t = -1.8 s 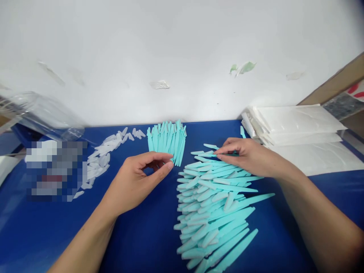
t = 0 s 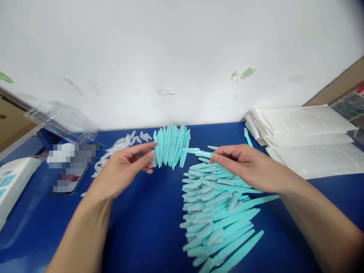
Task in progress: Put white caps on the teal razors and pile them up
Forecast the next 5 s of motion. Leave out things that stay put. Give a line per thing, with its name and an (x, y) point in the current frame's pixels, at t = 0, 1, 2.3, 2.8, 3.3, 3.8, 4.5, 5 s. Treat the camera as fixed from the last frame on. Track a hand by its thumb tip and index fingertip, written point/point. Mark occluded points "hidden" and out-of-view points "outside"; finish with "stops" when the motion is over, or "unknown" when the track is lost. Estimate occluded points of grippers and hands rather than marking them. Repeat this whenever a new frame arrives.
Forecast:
teal razor: (207, 155) (214, 157) hidden hidden hidden hidden hidden hidden
translucent white cap: (154, 159) (194, 159) hidden hidden hidden hidden hidden hidden
teal razor: hidden hidden (188, 133) (201, 161) (203, 162) (205, 162) (219, 165) hidden
translucent white cap: hidden hidden hidden (169, 162) (176, 164) (173, 163) (197, 166) hidden
left hand: (156, 154)/(155, 147) (184, 162)/(182, 163) (119, 155)/(119, 152) (168, 159)/(168, 160) (173, 163)/(172, 164) (175, 163)/(173, 165) (192, 175)/(193, 172) (147, 144)/(146, 146)
right hand: (209, 161)/(215, 169) (216, 158)/(215, 161) (187, 140)/(193, 148) (213, 163)/(213, 170) (216, 167)/(217, 174) (217, 166)/(217, 173) (224, 165)/(228, 173) (209, 146)/(228, 156)

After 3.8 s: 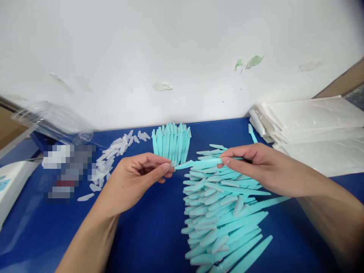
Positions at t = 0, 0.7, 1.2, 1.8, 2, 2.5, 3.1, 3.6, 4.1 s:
teal razor: (207, 162) (222, 165) hidden hidden hidden hidden hidden hidden hidden
translucent white cap: (172, 165) (199, 167) hidden hidden hidden hidden hidden hidden hidden
teal razor: hidden hidden hidden (186, 145) (190, 141) (200, 158) (204, 163) (208, 166) (230, 169)
translucent white cap: hidden hidden hidden hidden (119, 145) (176, 162) (169, 161) (185, 165) (206, 174)
left hand: (174, 165)/(172, 166) (193, 177)/(194, 173) (143, 145)/(143, 147) (125, 152)/(123, 148) (123, 150)/(122, 144) (173, 162)/(175, 160) (162, 161)/(164, 160) (182, 166)/(182, 164) (180, 167)/(179, 167)
right hand: (220, 167)/(220, 174) (229, 166)/(232, 174) (212, 145)/(232, 156) (184, 145)/(191, 152) (194, 152)/(203, 156) (203, 168)/(205, 175) (214, 168)/(215, 176) (210, 171)/(203, 172) (232, 173)/(229, 175)

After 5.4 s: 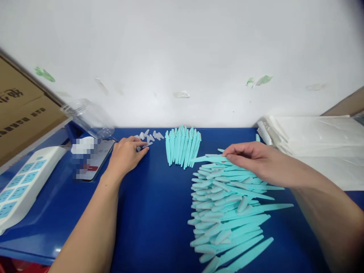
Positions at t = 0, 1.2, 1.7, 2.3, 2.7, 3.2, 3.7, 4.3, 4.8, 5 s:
teal razor: (219, 159) (215, 166) (234, 173) hidden hidden hidden hidden hidden hidden hidden
translucent white cap: (147, 145) (194, 167) (212, 179) hidden hidden hidden hidden hidden hidden hidden
teal razor: hidden hidden hidden hidden (195, 146) (193, 140) (210, 157) (228, 167) hidden hidden
translucent white cap: hidden hidden hidden hidden hidden hidden (186, 155) (208, 171) hidden hidden
left hand: (148, 148)/(148, 146) (193, 167)/(190, 168) (189, 161)/(186, 162) (141, 135)/(140, 139) (145, 145)/(153, 143) (151, 142)/(153, 144) (183, 154)/(184, 156) (203, 170)/(202, 170) (178, 150)/(177, 155) (161, 140)/(160, 143)
right hand: (223, 157)/(223, 164) (215, 166)/(218, 176) (237, 169)/(241, 177) (191, 143)/(203, 150) (189, 145)/(196, 148) (188, 140)/(196, 145) (217, 161)/(218, 167) (228, 169)/(231, 174) (219, 154)/(234, 164) (190, 150)/(205, 154)

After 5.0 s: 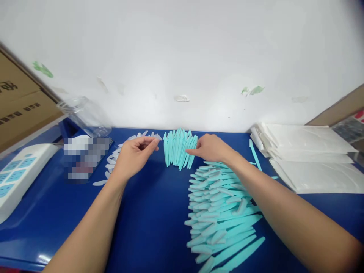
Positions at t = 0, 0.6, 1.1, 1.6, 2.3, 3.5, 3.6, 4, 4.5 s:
teal razor: hidden (199, 146) (219, 157) (217, 167) (217, 168) (218, 167) (218, 167) (219, 168) (220, 171)
translucent white cap: hidden hidden (147, 148) (185, 164) (193, 168) (192, 162) (191, 162) (193, 165) (202, 170)
left hand: (160, 141)/(159, 144) (146, 142)/(150, 138) (146, 150)/(150, 147) (185, 162)/(179, 159) (197, 172)/(198, 169) (191, 162)/(191, 162) (190, 162)/(190, 162) (191, 163)/(190, 164) (199, 167)/(198, 169)
right hand: (188, 152)/(203, 156) (195, 151)/(201, 151) (219, 162)/(220, 168) (220, 165)/(219, 181) (217, 173)/(235, 180) (220, 164)/(219, 179) (220, 164)/(220, 178) (221, 166)/(221, 180) (218, 173)/(230, 186)

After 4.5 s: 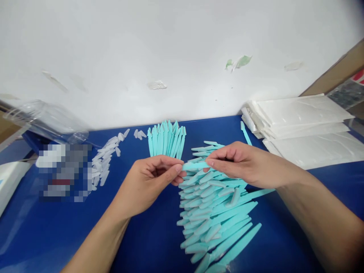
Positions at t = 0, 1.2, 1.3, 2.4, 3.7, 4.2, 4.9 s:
teal razor: hidden (182, 145) (182, 144) (206, 163) (204, 166) hidden hidden
translucent white cap: hidden hidden hidden (147, 153) (184, 169) hidden hidden
left hand: (183, 165)/(183, 166) (130, 145)/(138, 135) (134, 145)/(140, 134) (150, 153)/(151, 153) (190, 174)/(194, 165) (154, 150)/(150, 144) (135, 147)/(144, 144)
right hand: (204, 169)/(219, 179) (180, 143)/(189, 146) (180, 144)/(187, 146) (205, 165)/(228, 172) (201, 170)/(206, 182) (220, 170)/(222, 175) (176, 146)/(187, 147)

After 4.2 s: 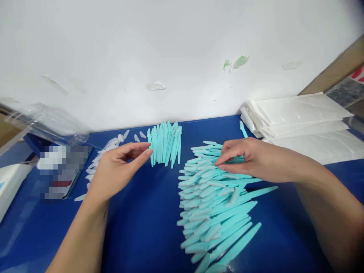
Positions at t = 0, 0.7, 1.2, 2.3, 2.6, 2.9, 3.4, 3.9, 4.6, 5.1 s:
teal razor: hidden (178, 147) (176, 145) (207, 167) (208, 168) (212, 173) (213, 168) (215, 176) hidden hidden
translucent white cap: hidden hidden (133, 149) (181, 168) (181, 168) (193, 175) (177, 166) (194, 177) hidden hidden
left hand: (153, 151)/(149, 145) (135, 148)/(144, 145) (134, 152)/(135, 152) (183, 167)/(185, 167) (180, 168)/(183, 166) (191, 175)/(198, 170) (171, 165)/(173, 168) (193, 174)/(192, 182) (130, 137)/(132, 145) (131, 143)/(137, 137)
right hand: (218, 170)/(221, 175) (175, 147)/(186, 147) (166, 142)/(171, 142) (208, 171)/(226, 180) (211, 172)/(228, 182) (207, 175)/(210, 184) (213, 171)/(233, 181) (210, 175)/(212, 182) (188, 142)/(201, 149) (167, 146)/(172, 143)

